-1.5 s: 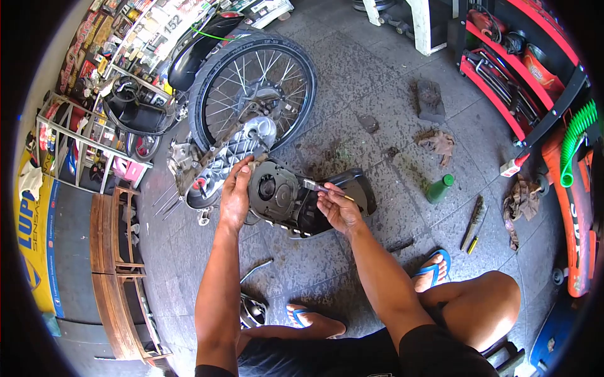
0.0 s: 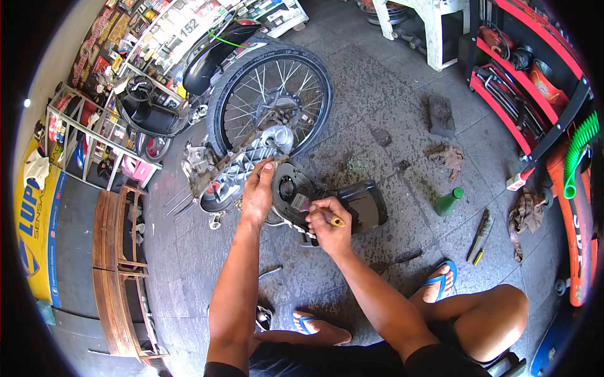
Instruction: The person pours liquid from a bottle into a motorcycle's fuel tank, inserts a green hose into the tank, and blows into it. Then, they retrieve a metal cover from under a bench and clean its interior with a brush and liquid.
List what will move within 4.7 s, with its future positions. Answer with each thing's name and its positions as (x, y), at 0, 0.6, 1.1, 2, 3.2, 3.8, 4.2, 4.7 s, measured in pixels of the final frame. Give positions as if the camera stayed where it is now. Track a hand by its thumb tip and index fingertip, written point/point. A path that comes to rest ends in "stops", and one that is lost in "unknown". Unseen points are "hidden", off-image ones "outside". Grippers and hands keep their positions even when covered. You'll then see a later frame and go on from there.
dark metal engine cover: (296, 196) (302, 204) (304, 205) (311, 203) (308, 199) (302, 196) (297, 198) (295, 199)
yellow-handled brush: (318, 211) (365, 212) (350, 192) (346, 200) (365, 212) (358, 213) (344, 201) (347, 199)
left hand: (269, 160)/(274, 158) (267, 166)/(271, 161) (272, 168)/(274, 163) (285, 164)/(286, 159) (276, 155)/(278, 155) (268, 152)/(268, 154) (271, 155)/(269, 156) (270, 159)/(270, 159)
right hand: (314, 204)/(313, 203) (364, 207)/(368, 209) (343, 188)/(342, 191) (341, 193)/(339, 190) (363, 206)/(363, 207) (352, 212)/(353, 208) (346, 197)/(345, 194) (347, 194)/(347, 191)

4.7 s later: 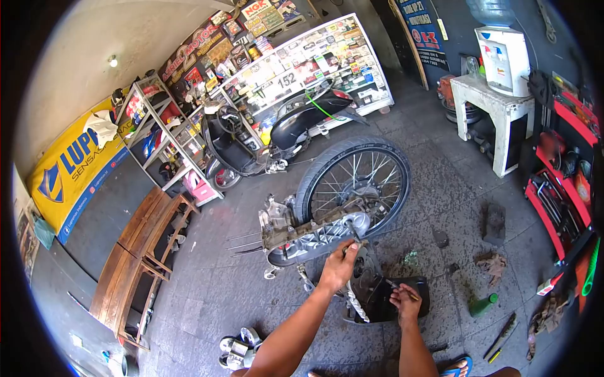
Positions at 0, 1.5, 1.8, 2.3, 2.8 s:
dark metal engine cover: (363, 281) hidden (344, 298) (354, 292) (361, 289)

